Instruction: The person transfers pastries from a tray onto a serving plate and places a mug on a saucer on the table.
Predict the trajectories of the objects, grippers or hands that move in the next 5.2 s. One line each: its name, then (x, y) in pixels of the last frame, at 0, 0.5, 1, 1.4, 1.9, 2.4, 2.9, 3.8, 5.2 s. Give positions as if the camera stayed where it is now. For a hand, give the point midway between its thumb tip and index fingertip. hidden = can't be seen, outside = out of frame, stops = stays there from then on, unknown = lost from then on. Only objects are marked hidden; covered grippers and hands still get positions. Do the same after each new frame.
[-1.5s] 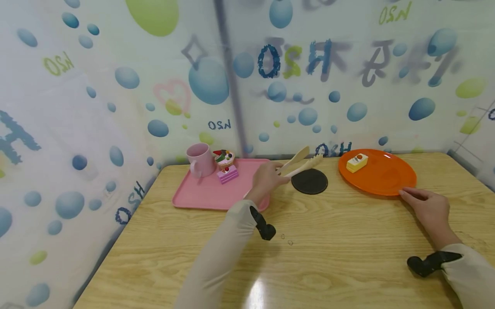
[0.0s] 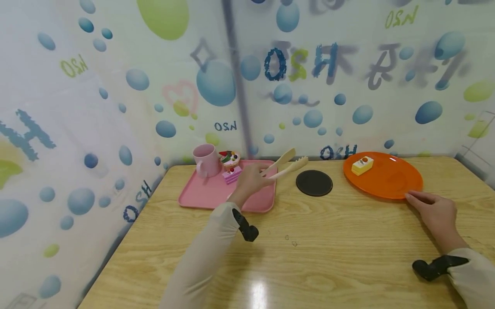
cream plastic tongs: (274, 173) (264, 175) (257, 177) (252, 178) (245, 179) (239, 181) (231, 184) (219, 186) (202, 182)
left hand: (269, 176) (260, 178) (252, 180) (246, 181) (240, 181) (232, 183) (225, 186) (215, 187) (195, 184)

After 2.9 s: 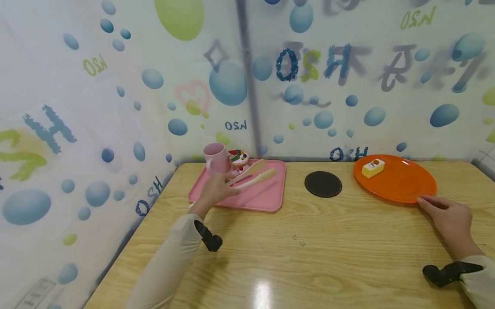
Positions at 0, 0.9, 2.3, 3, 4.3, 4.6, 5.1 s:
cream plastic tongs: (241, 183) (228, 184) (212, 180) (204, 183) (214, 188) stops
left hand: (235, 185) (224, 185) (205, 181) (198, 187) (206, 190) stops

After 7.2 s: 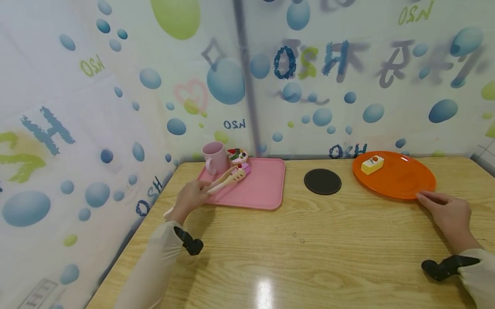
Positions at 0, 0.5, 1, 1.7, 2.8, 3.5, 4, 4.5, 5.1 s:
cream plastic tongs: (213, 187) (213, 188) (214, 186) (218, 186) (227, 184) (236, 184) (243, 183) (246, 185) (251, 186)
pink layered cake slice: (241, 170) (242, 170) (244, 169) (248, 168) (259, 166) (269, 168) (277, 167) (281, 170) (285, 171)
left hand: (207, 189) (208, 190) (210, 190) (213, 189) (222, 188) (231, 188) (238, 187) (241, 188) (245, 189)

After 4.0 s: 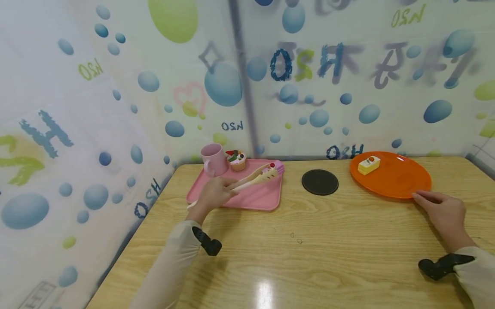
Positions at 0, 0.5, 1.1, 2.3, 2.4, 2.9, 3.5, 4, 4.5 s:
cream plastic tongs: (241, 185) (244, 186) (249, 187) (263, 186) (264, 186) (270, 187) (278, 188) (283, 188) (289, 188)
pink layered cake slice: (275, 168) (278, 171) (283, 172) (298, 172) (300, 173) (307, 175) (315, 177) (321, 177) (326, 177)
left hand: (236, 188) (239, 189) (243, 190) (256, 188) (257, 188) (263, 190) (270, 191) (275, 191) (281, 191)

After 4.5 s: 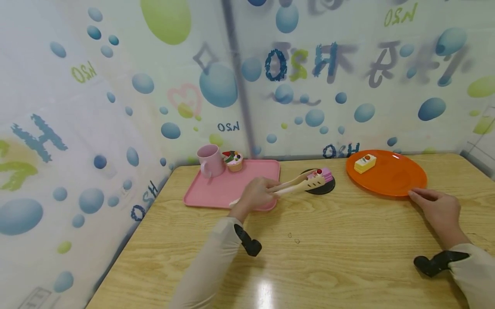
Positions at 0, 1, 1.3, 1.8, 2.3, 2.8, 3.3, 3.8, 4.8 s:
cream plastic tongs: (285, 188) (292, 188) (295, 188) (301, 187) (306, 187) (312, 187) (318, 185) (323, 185) (333, 181)
pink layered cake slice: (323, 176) (330, 176) (333, 176) (339, 176) (344, 175) (351, 175) (357, 174) (362, 173) (372, 170)
left hand: (278, 191) (285, 191) (287, 191) (293, 190) (298, 190) (304, 189) (310, 188) (316, 187) (329, 185)

